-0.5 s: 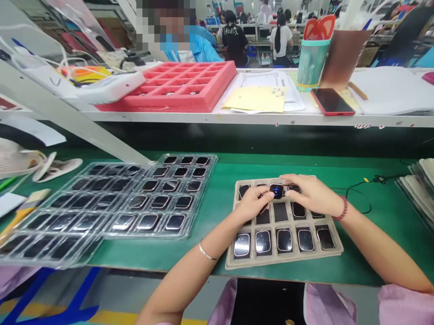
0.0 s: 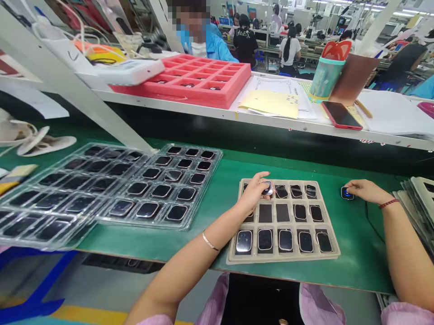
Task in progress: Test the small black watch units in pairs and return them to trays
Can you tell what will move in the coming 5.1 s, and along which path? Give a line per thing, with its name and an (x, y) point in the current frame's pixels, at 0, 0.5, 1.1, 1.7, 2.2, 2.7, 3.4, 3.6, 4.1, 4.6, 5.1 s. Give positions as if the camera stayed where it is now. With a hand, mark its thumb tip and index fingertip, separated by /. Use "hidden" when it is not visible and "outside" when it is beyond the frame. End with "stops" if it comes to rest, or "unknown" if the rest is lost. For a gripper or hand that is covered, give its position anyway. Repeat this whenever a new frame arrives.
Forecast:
black smartwatch unit: (267, 189) (272, 188) (276, 187) (278, 186) (277, 188) stops
black smartwatch unit: (300, 212) (300, 212) (293, 184) (293, 186) (294, 187) (296, 190) stops
left hand: (271, 184)/(270, 174) (275, 188)/(277, 177) (279, 187)/(279, 177) (280, 186)/(282, 179) (280, 187)/(282, 180) (279, 195)/(281, 186) (279, 197)/(282, 184) (279, 202)/(283, 182) (280, 190)/(281, 179) (281, 192)/(283, 187) (280, 200)/(283, 185)
right hand: (347, 185)/(347, 188) (303, 214)/(303, 212) (298, 186)/(291, 177) (298, 186)/(290, 178) (297, 188)/(290, 180) (292, 197)/(288, 185) (293, 198)/(289, 189) (293, 199)/(289, 185) (294, 191)/(289, 186) (292, 195)/(288, 186) (293, 199)/(286, 184)

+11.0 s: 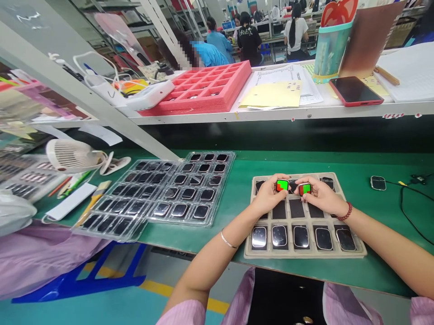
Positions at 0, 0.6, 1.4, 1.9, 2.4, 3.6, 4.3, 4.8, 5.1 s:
right hand: (304, 196)/(295, 183) (304, 195)/(298, 186) (305, 191)/(302, 189) (305, 192)/(296, 181) (304, 194)/(296, 176) (303, 192)/(300, 181) (304, 194)/(299, 185) stops

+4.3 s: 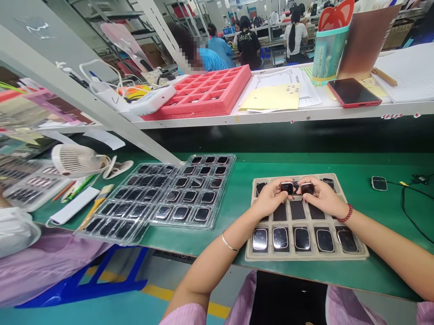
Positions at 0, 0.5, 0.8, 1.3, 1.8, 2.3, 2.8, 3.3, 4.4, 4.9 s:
black smartwatch unit: (286, 188) (287, 189) (287, 188) (287, 189) (287, 189) (287, 189) (284, 186) hidden (290, 197) (285, 199)
black smartwatch unit: (307, 189) (307, 190) (307, 190) (307, 191) (308, 191) (308, 191) (307, 191) (306, 187) (329, 198) (341, 204)
right hand: (304, 196)/(299, 187) (305, 196)/(298, 187) (305, 196)/(298, 187) (305, 194)/(298, 188) (304, 196)/(298, 189) (304, 196)/(298, 190) (306, 198)/(299, 188) (314, 179)/(300, 175) (329, 204)/(315, 186) unknown

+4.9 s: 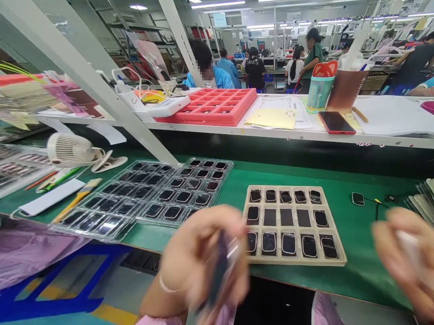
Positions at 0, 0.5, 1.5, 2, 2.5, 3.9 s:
black smartwatch unit: (277, 200) (273, 199) (278, 188) (278, 193) stops
black smartwatch unit: (321, 206) (333, 209) (293, 191) (291, 194) (291, 196) (294, 197)

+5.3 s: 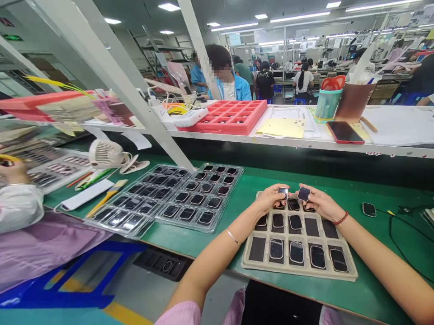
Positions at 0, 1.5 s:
right hand: (306, 195)/(301, 185) (304, 197)/(300, 198)

